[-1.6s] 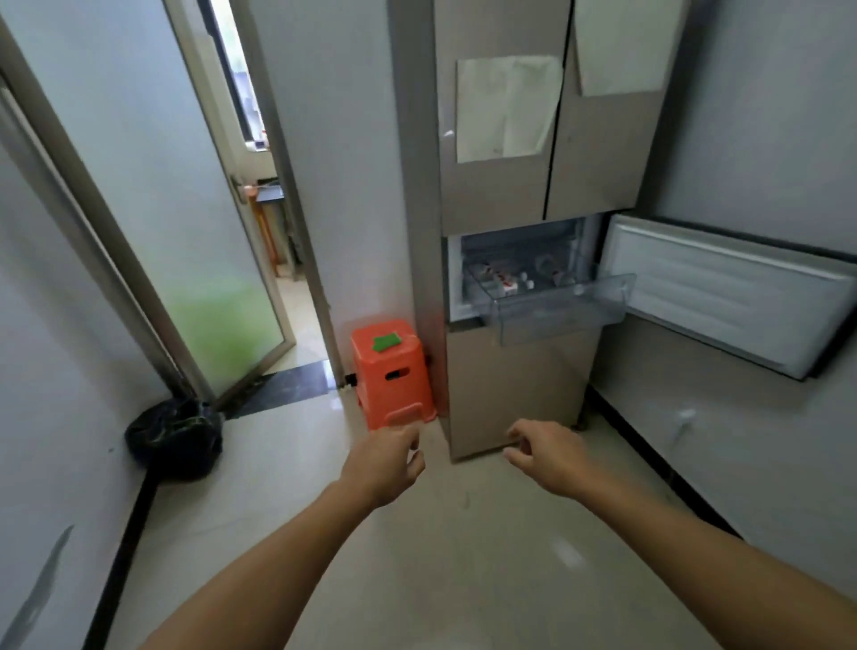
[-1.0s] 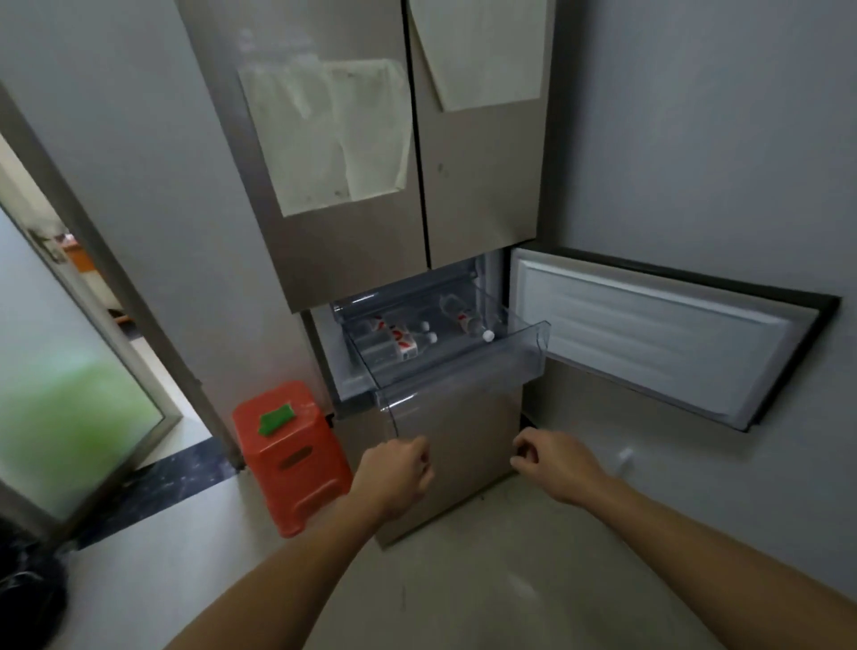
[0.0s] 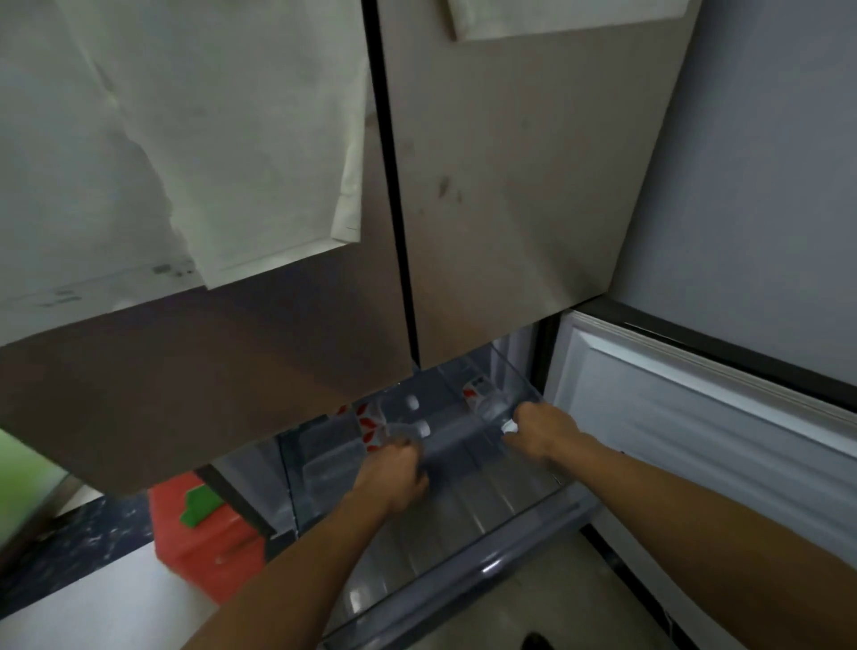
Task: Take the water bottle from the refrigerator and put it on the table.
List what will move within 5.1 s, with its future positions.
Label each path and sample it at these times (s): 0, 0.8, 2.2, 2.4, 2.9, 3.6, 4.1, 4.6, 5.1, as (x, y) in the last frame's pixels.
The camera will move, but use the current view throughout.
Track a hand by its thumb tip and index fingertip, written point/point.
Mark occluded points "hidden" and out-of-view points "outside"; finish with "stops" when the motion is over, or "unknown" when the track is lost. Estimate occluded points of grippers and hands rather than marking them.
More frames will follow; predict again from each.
clear water bottle with red label: (355, 445) (360, 472) outside hidden hidden hidden hidden hidden hidden
clear water bottle with red label: (485, 399) (484, 418) outside outside hidden hidden hidden hidden hidden
left hand: (424, 470)/(418, 451) (426, 470)/(430, 452) outside unknown
right hand: (506, 436)/(517, 433) (495, 439)/(502, 397) outside/(347, 625) unknown

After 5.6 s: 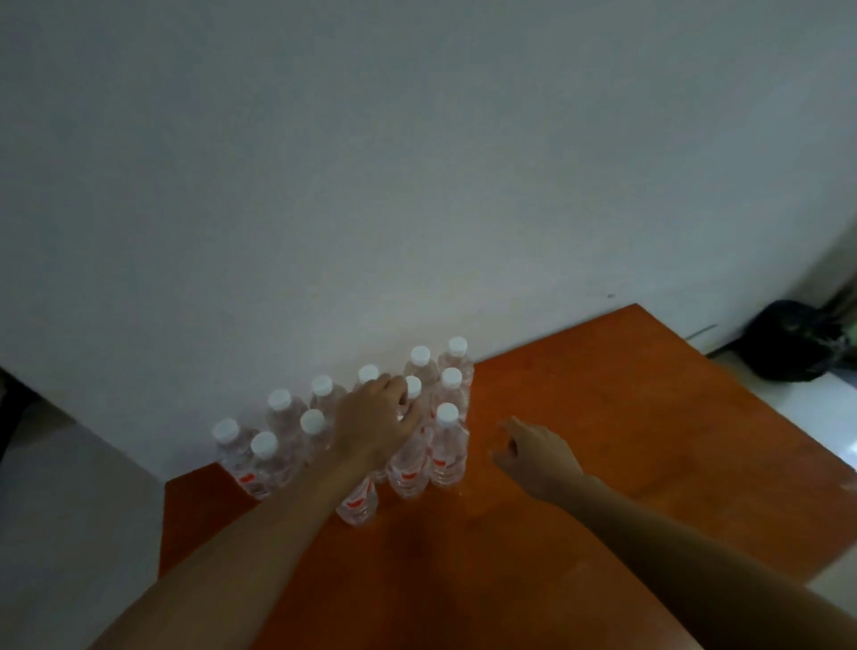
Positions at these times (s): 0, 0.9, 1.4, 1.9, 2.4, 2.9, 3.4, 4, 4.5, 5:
left hand: (420, 393)/(405, 402) outside outside unknown
right hand: (492, 446)/(493, 419) outside outside unknown

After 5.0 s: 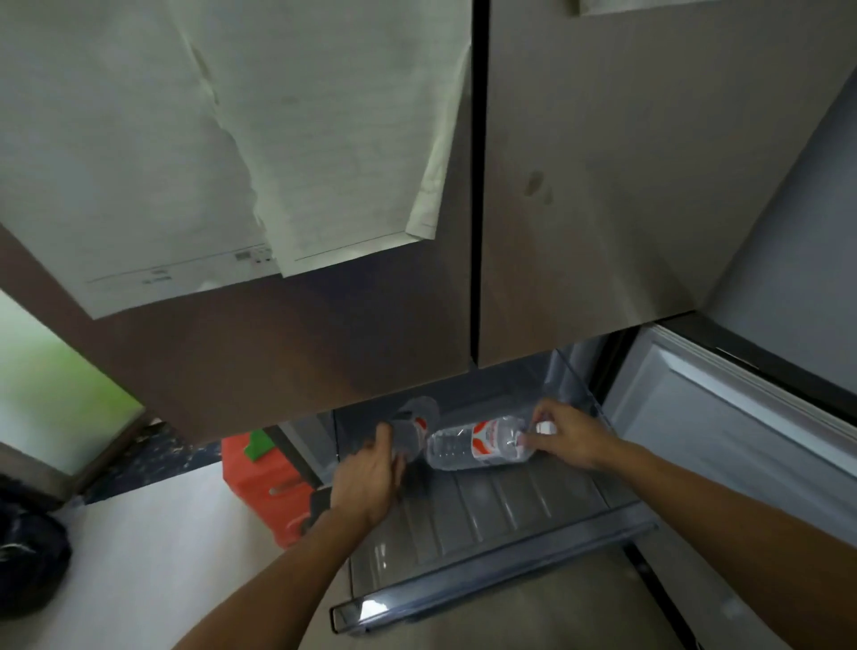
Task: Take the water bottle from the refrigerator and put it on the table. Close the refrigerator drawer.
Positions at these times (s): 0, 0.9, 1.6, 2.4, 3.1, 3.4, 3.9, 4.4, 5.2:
clear water bottle with red label: (482, 442) (409, 616) hidden hidden hidden hidden hidden hidden hidden
clear water bottle with red label: (410, 429) outside hidden hidden hidden hidden hidden hidden hidden
left hand: (402, 451)/(386, 430) outside unknown
right hand: (519, 443)/(535, 430) (326, 537)/(361, 504) unknown

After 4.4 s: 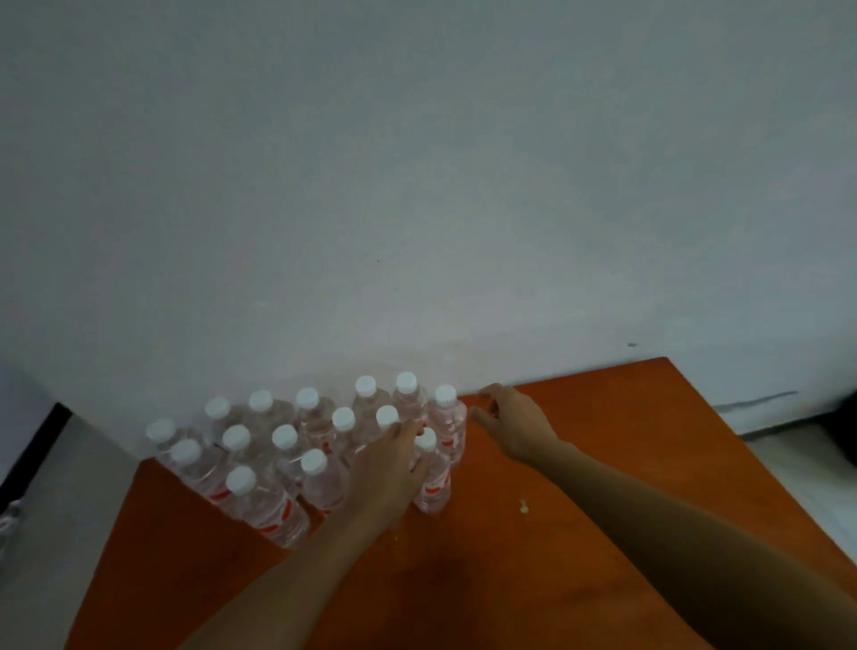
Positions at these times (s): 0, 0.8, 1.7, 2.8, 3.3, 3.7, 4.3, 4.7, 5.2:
left hand: (433, 446)/(426, 419) outside unknown
right hand: (469, 405)/(479, 393) outside unknown

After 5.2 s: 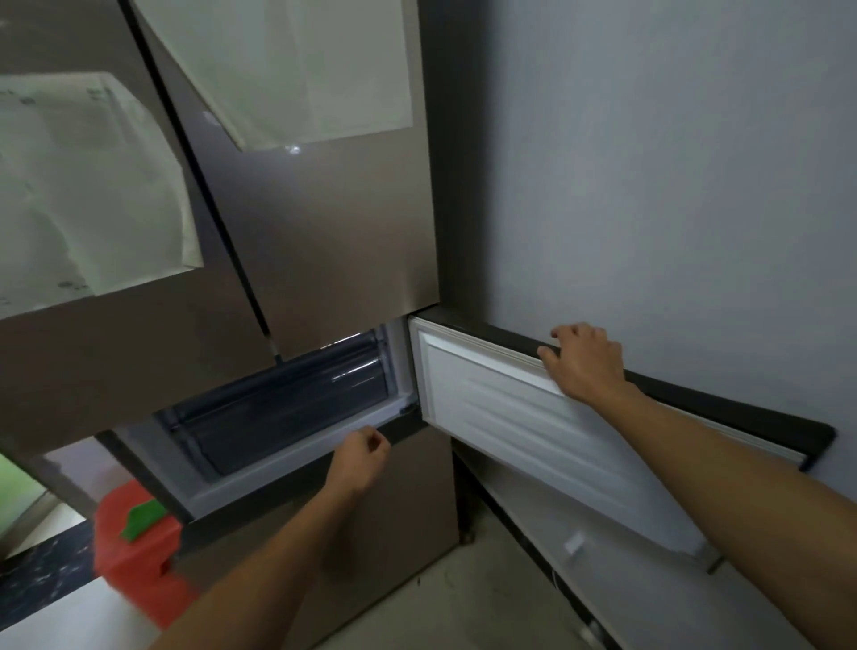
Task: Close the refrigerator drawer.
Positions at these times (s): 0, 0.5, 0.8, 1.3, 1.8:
refrigerator compartment door with white lining: (589, 429) (545, 477) (476, 517) (317, 470) (329, 437)
left hand: (386, 445)/(390, 450) (356, 499)/(357, 507) (285, 561)/(288, 566) (100, 572)/(100, 557) (69, 467)/(12, 458)
right hand: (543, 348)/(557, 337) (529, 388)/(546, 391) (419, 434)/(451, 430) (240, 493)/(254, 473) (241, 455)/(226, 438)

